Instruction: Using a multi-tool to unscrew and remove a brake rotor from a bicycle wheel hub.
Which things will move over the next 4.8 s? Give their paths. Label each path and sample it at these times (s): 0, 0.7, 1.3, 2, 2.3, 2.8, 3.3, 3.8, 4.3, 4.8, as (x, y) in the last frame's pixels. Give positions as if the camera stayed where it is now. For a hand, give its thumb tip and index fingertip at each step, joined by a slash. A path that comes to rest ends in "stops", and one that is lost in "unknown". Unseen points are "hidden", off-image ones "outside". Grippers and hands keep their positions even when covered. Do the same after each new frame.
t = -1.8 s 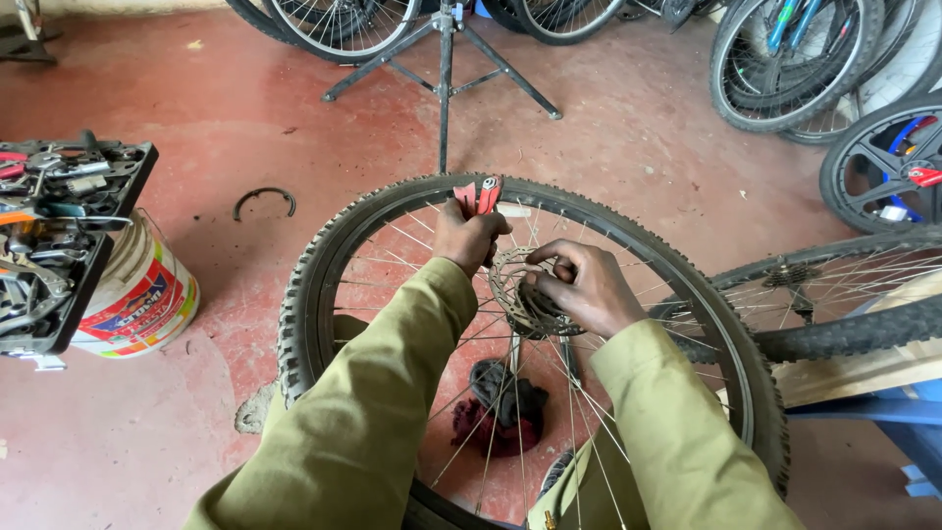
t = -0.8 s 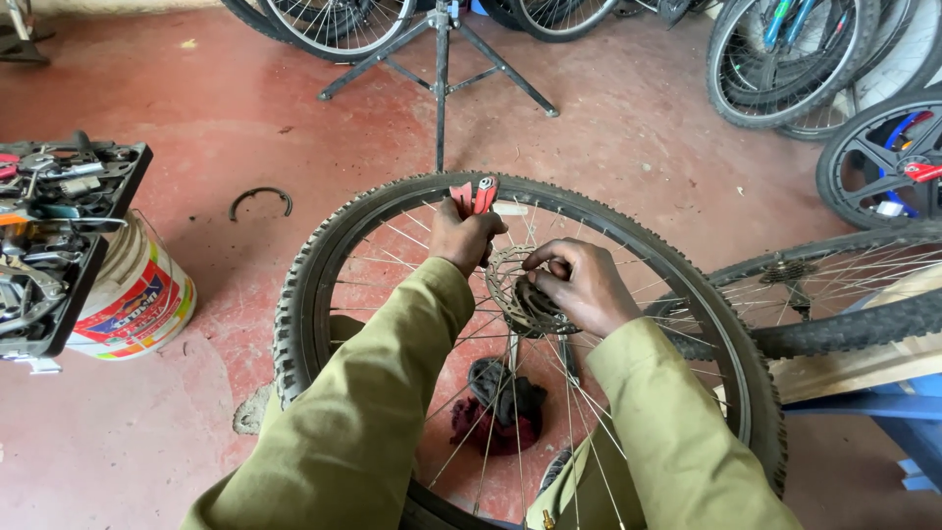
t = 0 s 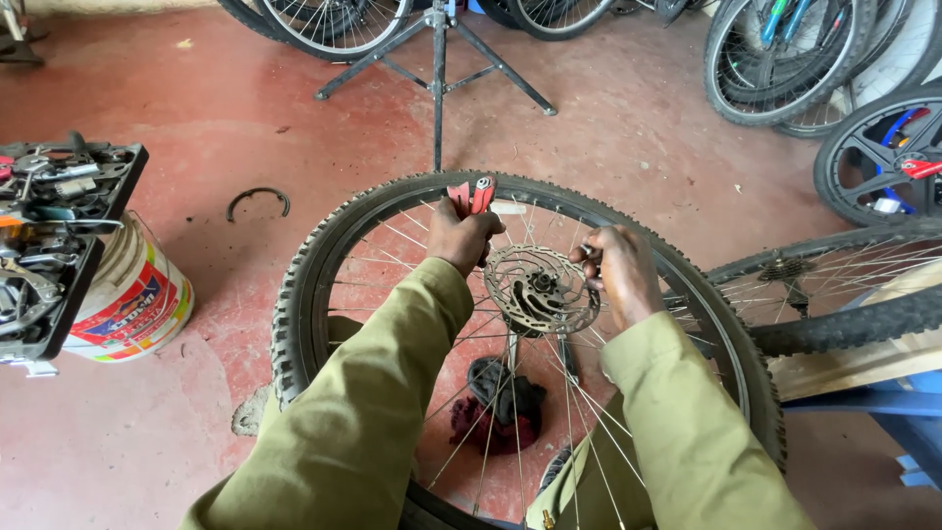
red folding multi-tool: (474, 203) (477, 205) (488, 187) (503, 209) (489, 206) (492, 204) (502, 206) (526, 207) (541, 208) (550, 210)
left hand: (498, 226)/(486, 224) (499, 227)/(487, 226) (512, 186)/(505, 193) (516, 185)/(524, 196) (515, 171)/(512, 200) (508, 174)/(507, 196) (552, 195)/(544, 193) (551, 238)/(541, 176) (575, 229)/(562, 173) (579, 231)/(574, 182)
right hand: (594, 237)/(589, 244) (556, 276)/(559, 275) (538, 240)/(536, 264) (522, 259)/(527, 277) (532, 258)/(531, 282) (531, 229)/(531, 265) (535, 225)/(539, 259) (559, 235)/(555, 262) (560, 231)/(563, 257) (572, 238)/(573, 262)

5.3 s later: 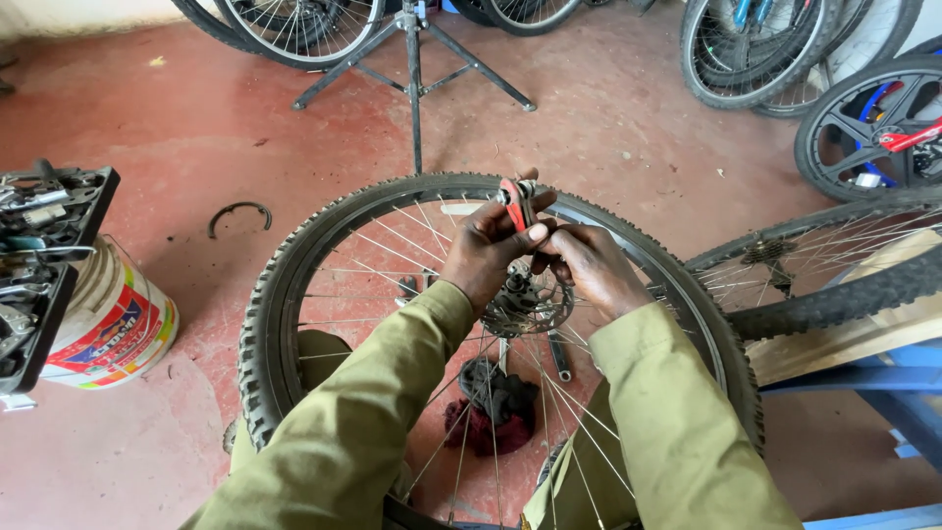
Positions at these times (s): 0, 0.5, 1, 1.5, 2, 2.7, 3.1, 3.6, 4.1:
red folding multi-tool: (520, 209) (522, 209) (538, 208) (572, 211) (586, 213) (547, 221) (556, 213) (562, 208) (554, 209)
left hand: (548, 228)/(543, 190) (554, 222)/(552, 210) (555, 236)/(537, 217) (571, 253)/(544, 232) (565, 251)/(548, 233) (571, 255)/(548, 215) (563, 239)/(534, 229) (567, 235)/(533, 234) (545, 225)/(540, 225)
right hand: (537, 236)/(539, 260) (537, 238)/(537, 261) (539, 245)/(538, 250) (549, 201)/(552, 199) (567, 196)/(568, 196) (558, 214)/(549, 222) (557, 222)/(560, 223) (560, 188)/(559, 238) (545, 214)/(556, 232)

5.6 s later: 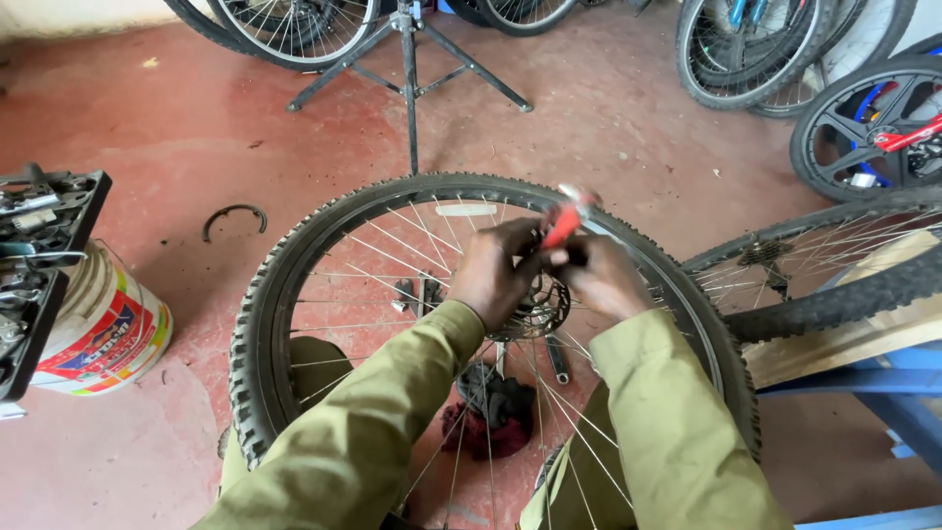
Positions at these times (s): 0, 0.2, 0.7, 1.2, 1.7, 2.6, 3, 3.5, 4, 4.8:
red folding multi-tool: (562, 222) (535, 191) (437, 165) (441, 170) (452, 177) (457, 181) (456, 182) (457, 182) (459, 183) (466, 183)
left hand: (563, 252)/(556, 235) (566, 221)/(566, 219) (464, 169)/(474, 171) (467, 176)/(475, 184) (478, 186)/(485, 197) (483, 192)/(487, 203) (484, 191)/(486, 205) (485, 192)/(487, 207) (488, 193)/(488, 209) (496, 196)/(495, 212)
right hand: (550, 261)/(544, 267) (527, 281)/(529, 275) (526, 282)/(526, 272) (520, 287)/(522, 271) (525, 288)/(522, 270) (518, 281)/(521, 273) (517, 282)/(521, 268) (525, 274)/(515, 265) (517, 277)/(515, 268) (552, 239)/(543, 249)

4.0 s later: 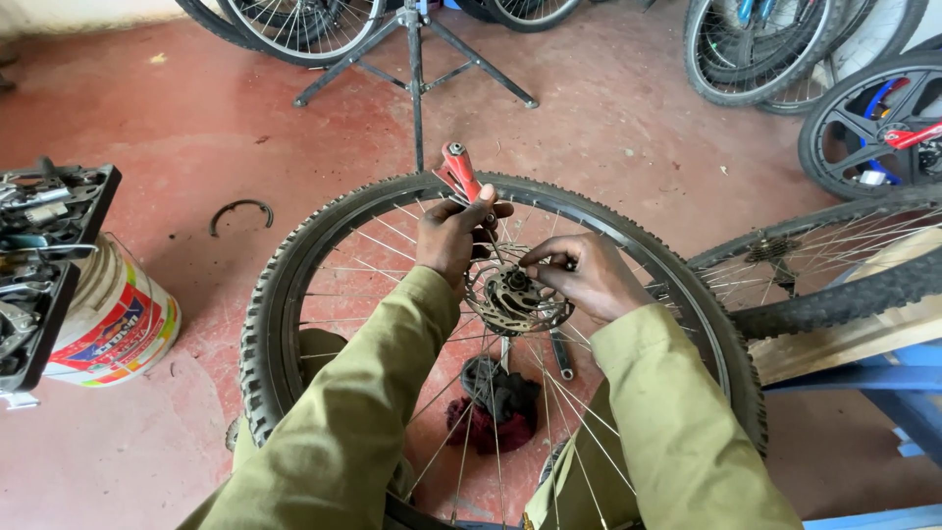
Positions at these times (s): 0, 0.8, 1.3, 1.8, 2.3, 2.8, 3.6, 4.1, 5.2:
red folding multi-tool: (465, 178) (472, 178) (522, 189) (530, 184) (535, 190) (547, 194) (532, 195) (531, 188) (532, 217)
left hand: (495, 188)/(495, 204) (502, 191)/(501, 207) (542, 225)/(533, 215) (543, 223)/(536, 214) (538, 229)/(533, 227) (549, 235)/(535, 230) (543, 235)/(542, 181) (550, 227)/(511, 210) (536, 242)/(517, 221)
right hand: (523, 271)/(521, 263) (558, 234)/(549, 244) (608, 220)/(598, 216) (595, 216)/(577, 232) (580, 197)/(557, 229) (519, 203)/(532, 214) (518, 210)/(522, 210) (554, 193)/(561, 196) (529, 228)/(523, 203)

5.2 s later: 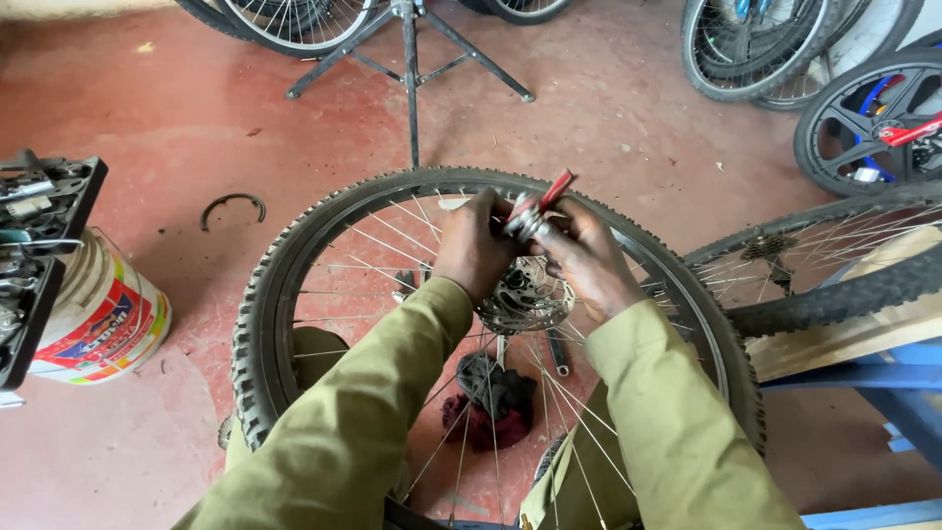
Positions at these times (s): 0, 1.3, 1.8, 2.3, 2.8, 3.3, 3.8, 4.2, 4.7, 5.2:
red folding multi-tool: (533, 213) (553, 216) (562, 210) (558, 193) (560, 188) (531, 222) (530, 255) (530, 246) stops
left hand: (536, 239)/(517, 218) (537, 251)/(541, 220) (545, 247)/(525, 225) (556, 245)/(534, 210) (549, 241)/(525, 221) (550, 236)/(525, 216) (523, 241)/(530, 232) (530, 249)/(519, 234) (525, 251)/(523, 219) (518, 250)/(500, 202)
right hand: (531, 226)/(524, 200) (550, 219)/(540, 228) (544, 208)/(555, 219) (520, 199)/(542, 221) (546, 193)/(546, 231) (534, 194)/(531, 230) (589, 184)/(555, 206) (535, 209)/(549, 261) (532, 253)/(539, 247) (534, 248)/(544, 239)

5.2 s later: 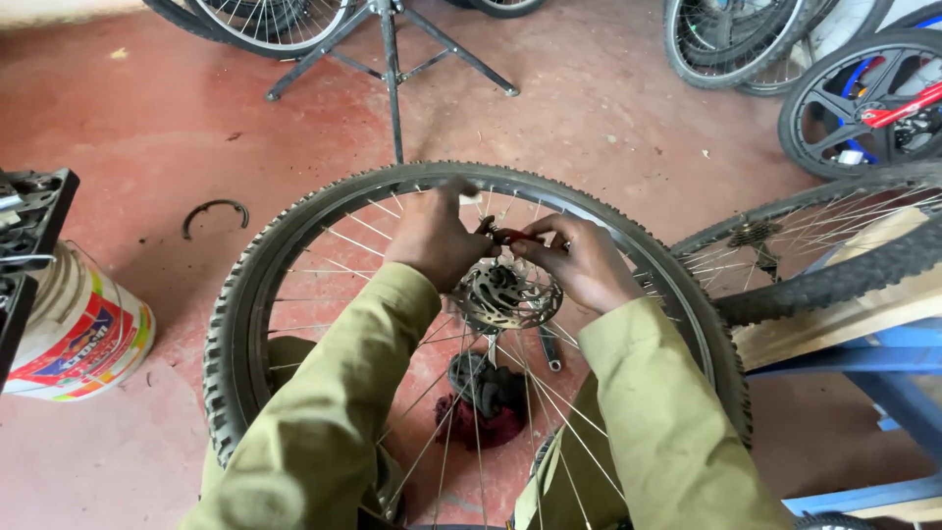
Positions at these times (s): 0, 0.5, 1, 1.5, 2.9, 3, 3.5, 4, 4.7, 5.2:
red folding multi-tool: (511, 237) (509, 252) (491, 231) (497, 237) (478, 225) (467, 221) (448, 199) (447, 194) (467, 193) (468, 195)
left hand: (493, 248)/(474, 199) (514, 195)/(525, 216) (503, 200)/(509, 189) (510, 199)/(512, 169) (475, 161)/(496, 176) (461, 154)/(483, 167) (430, 156)/(422, 144) (424, 158)/(424, 142) (438, 158)/(453, 141) (440, 153)/(456, 145)
right hand: (510, 245)/(521, 235) (525, 234)/(529, 255) (530, 173)/(514, 211) (538, 181)/(529, 208) (537, 171)/(518, 192) (514, 194)/(502, 223) (470, 222)/(503, 264) (479, 221)/(484, 260) (462, 212)/(499, 213) (467, 211)/(490, 236)

